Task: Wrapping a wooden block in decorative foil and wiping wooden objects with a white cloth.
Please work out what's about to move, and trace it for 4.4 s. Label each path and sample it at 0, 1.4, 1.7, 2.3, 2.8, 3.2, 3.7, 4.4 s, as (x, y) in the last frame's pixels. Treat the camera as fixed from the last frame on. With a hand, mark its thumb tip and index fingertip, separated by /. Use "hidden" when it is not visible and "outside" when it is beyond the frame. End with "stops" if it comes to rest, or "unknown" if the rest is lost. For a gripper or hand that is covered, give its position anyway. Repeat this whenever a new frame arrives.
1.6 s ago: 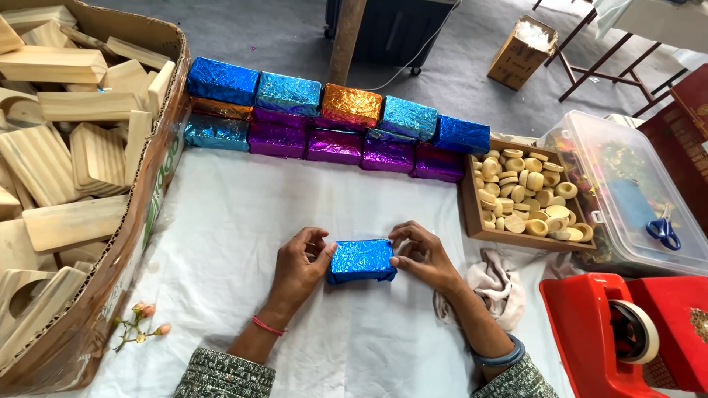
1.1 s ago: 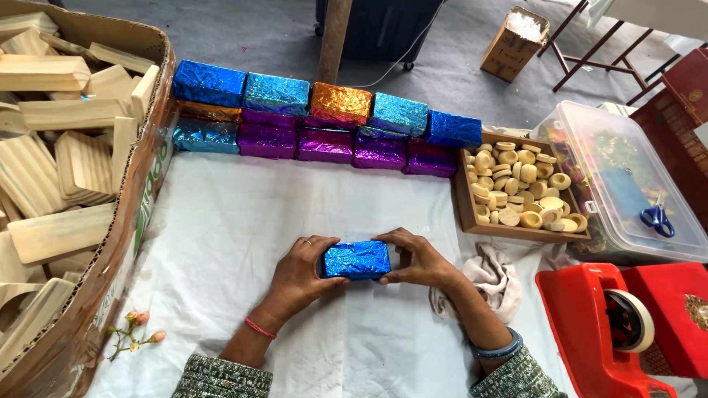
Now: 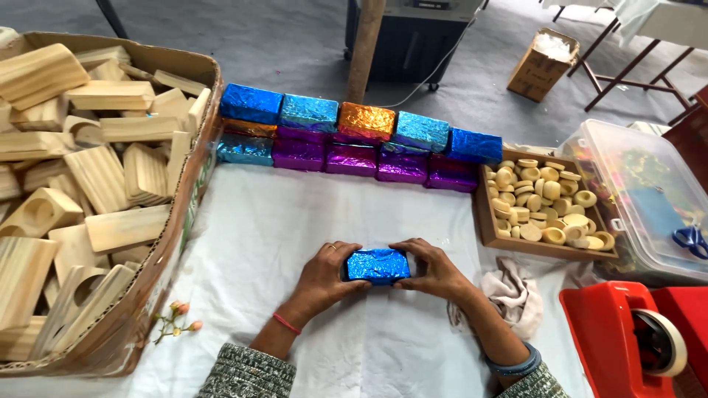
blue foil-wrapped block: (377, 266) (258, 137) (252, 134) (240, 137) stops
white wiping cloth: (511, 296) (511, 296) (511, 296) (511, 296) (478, 299) (451, 277) (407, 277) (363, 229)
left hand: (368, 287)/(359, 247) (339, 238)/(336, 231) (340, 239)/(336, 235) (339, 248)/(337, 242) (341, 255)/(338, 251) (410, 196)/(404, 162) (406, 232)/(400, 198) outside/(378, 378)
right hand: (396, 288)/(390, 247) (270, 150)/(282, 119) (266, 147)/(279, 124) (340, 215)/(342, 195) (483, 301)/(499, 272) (460, 270)/(459, 255) (406, 285)/(415, 256) (375, 229)/(373, 208)

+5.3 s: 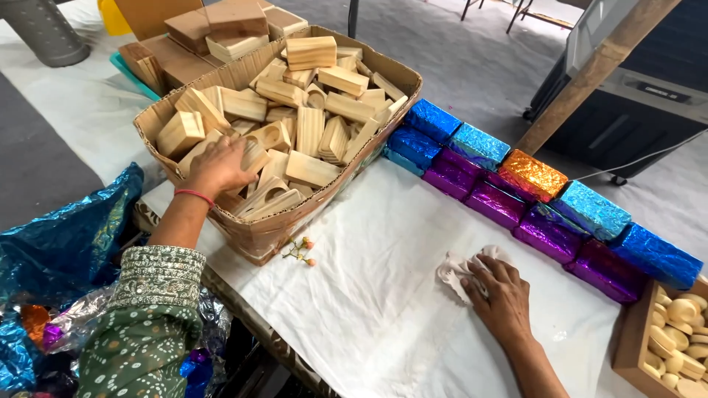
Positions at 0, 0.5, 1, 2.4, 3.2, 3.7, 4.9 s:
white wiping cloth: (462, 272) (458, 270) (492, 268) (497, 272) (479, 276) (477, 292) (511, 305)
wooden two-hole box with swivel lid: (250, 158) (271, 109) (451, 244) (468, 267) (479, 252) (484, 240) (510, 259)
left hand: (257, 181)/(242, 141) (286, 136)/(252, 72) (448, 206)/(473, 211) (466, 233)/(496, 261) (471, 238)/(492, 248) (467, 230)/(485, 229) (499, 267)/(510, 233)
right hand: (466, 282)/(472, 264) (456, 292)/(467, 260) (499, 271)/(503, 260) (485, 289)/(496, 269) (470, 298)/(474, 285) (482, 296)/(480, 280) (522, 283)/(514, 267)

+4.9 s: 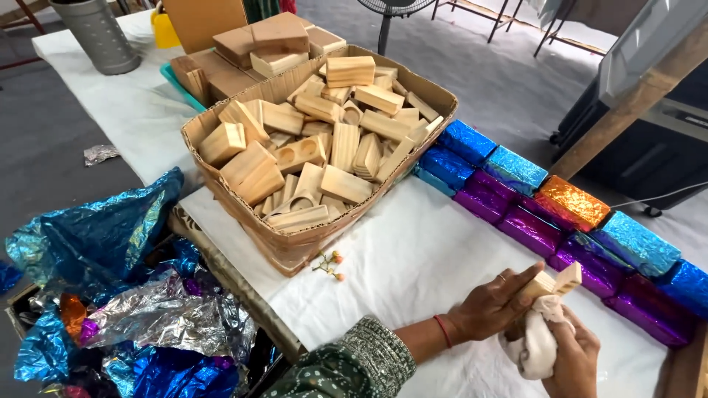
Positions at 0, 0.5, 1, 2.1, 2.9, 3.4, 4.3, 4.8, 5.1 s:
white wiping cloth: (535, 337) (569, 303) (553, 297) (506, 327) (489, 346) (510, 310) (490, 324) (507, 311) (509, 322)
wooden two-hole box with swivel lid: (539, 290) (500, 302) (498, 317) (499, 280) (506, 271) (499, 306) (483, 298) (479, 334) (479, 337)
left hand: (526, 297)/(538, 263) (494, 276)/(511, 289) (500, 293)/(517, 321) (495, 272)/(510, 267) (488, 270)/(502, 262) (502, 283)/(521, 297) (474, 263)/(500, 287) (498, 293)/(521, 313) (500, 299)/(518, 310)
right hand: (547, 315)/(538, 298) (569, 317)/(576, 302) (550, 318)/(559, 296) (519, 325)/(520, 307) (503, 336)/(496, 320) (501, 336)/(509, 314) (503, 346)/(506, 327) (504, 341)/(513, 319) (512, 339)/(516, 324)

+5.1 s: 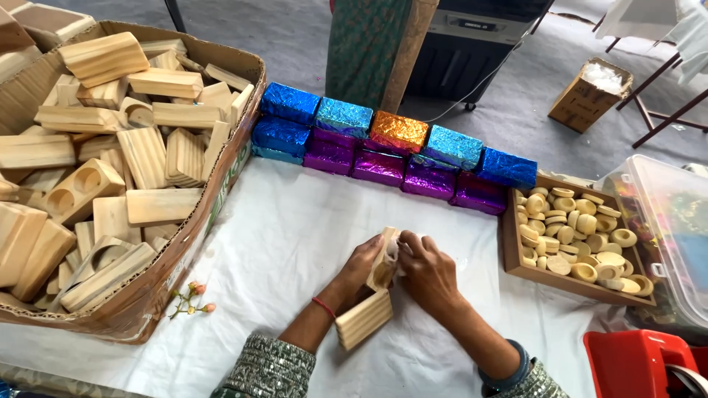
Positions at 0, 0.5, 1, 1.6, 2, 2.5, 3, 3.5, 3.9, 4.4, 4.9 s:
white wiping cloth: (395, 252) (398, 243) (404, 246) (393, 249) (409, 276) (383, 276) (397, 297) (382, 268) (386, 278) (383, 292) (407, 252)
wooden two-hole box with swivel lid: (377, 279) (379, 280) (375, 277) (374, 274) (384, 268) (374, 263) (375, 251) (372, 257) (368, 264) (393, 245) (384, 283)
left hand: (380, 236)/(399, 237) (360, 226)/(399, 235) (375, 233)/(398, 240) (371, 233)/(390, 223) (383, 242)/(391, 217) (367, 228)/(391, 234) (360, 230)/(379, 215) (362, 224)/(389, 231) (349, 218)/(379, 208) (373, 232)/(385, 213) (372, 231)/(405, 243)
right hand: (403, 265)/(400, 252) (402, 255)/(400, 235) (402, 257)/(402, 231) (396, 274)/(390, 248) (403, 262)/(401, 249) (383, 281)/(385, 265) (397, 272)/(387, 268) (390, 287)/(373, 263) (384, 289)/(385, 274) (390, 279)/(394, 268) (410, 252)/(414, 238)

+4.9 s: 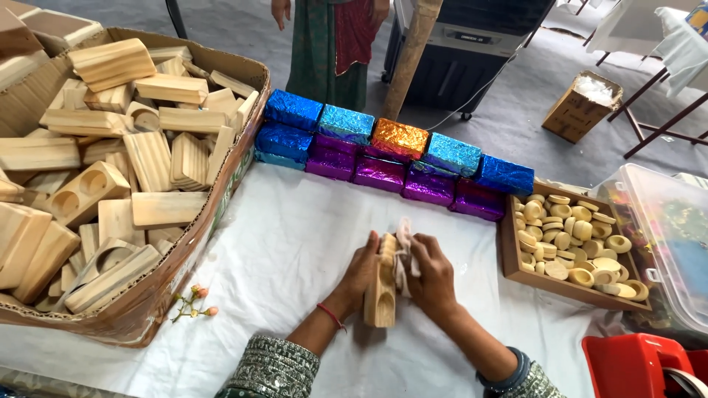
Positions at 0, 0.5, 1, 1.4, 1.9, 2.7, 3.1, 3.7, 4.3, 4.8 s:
white wiping cloth: (405, 254) (394, 256) (401, 267) (417, 263) (406, 264) (401, 270) (385, 292) (402, 285) (385, 329) (420, 261)
wooden two-hole box with swivel lid: (382, 285) (381, 302) (380, 291) (378, 292) (381, 300) (368, 267) (378, 285) (357, 259) (387, 259) (370, 269)
left hand: (370, 233)/(403, 245) (375, 241)/(404, 240) (383, 238)/(397, 236) (391, 247)/(405, 248) (386, 243)/(406, 256) (342, 223)/(373, 231) (385, 246)/(392, 254) (338, 220)/(360, 225) (400, 261)/(391, 240) (357, 230)/(375, 237)
right hand: (408, 254)/(411, 240) (389, 267)/(393, 252) (396, 276)/(407, 247) (411, 282)/(416, 242) (406, 273)/(409, 255) (405, 282)/(402, 262) (385, 295)/(384, 276) (413, 278)/(403, 272) (381, 311)/(375, 299) (426, 259)/(425, 247)

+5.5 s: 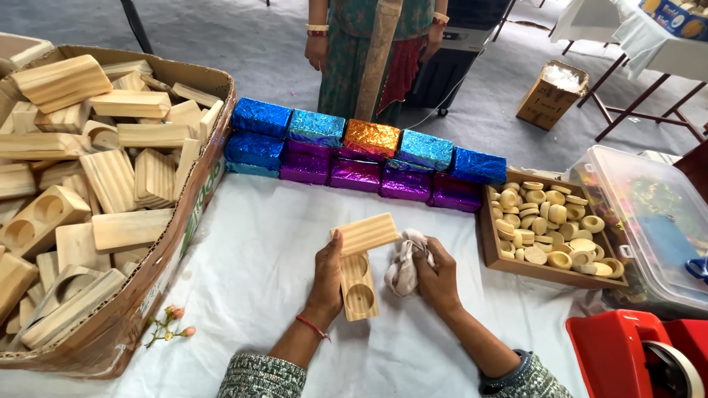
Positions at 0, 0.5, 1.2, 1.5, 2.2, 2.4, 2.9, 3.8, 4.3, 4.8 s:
white wiping cloth: (406, 263) (369, 284) (393, 304) (393, 303) (387, 279) (395, 271) (399, 250) (381, 269) (382, 278) (381, 263)
wooden two-hole box with swivel lid: (358, 274) (339, 258) (374, 292) (371, 291) (347, 244) (354, 245) (374, 239) (355, 245) (359, 247) (365, 249)
left hand: (336, 233)/(360, 235) (310, 226)/(334, 223) (387, 265)/(377, 228) (374, 247)/(381, 236) (325, 227)/(329, 216) (340, 229)/(340, 227) (376, 253)/(376, 237) (356, 240)/(355, 237) (369, 245)/(360, 247) (354, 249)/(367, 244)
right hand: (412, 254)/(410, 239) (368, 300)/(366, 286) (391, 278)/(375, 269) (387, 274)/(381, 270) (379, 279)/(387, 249) (396, 262)/(407, 241) (380, 282)/(373, 261) (377, 288)/(378, 266) (378, 290)/(385, 273) (376, 286)/(376, 265)

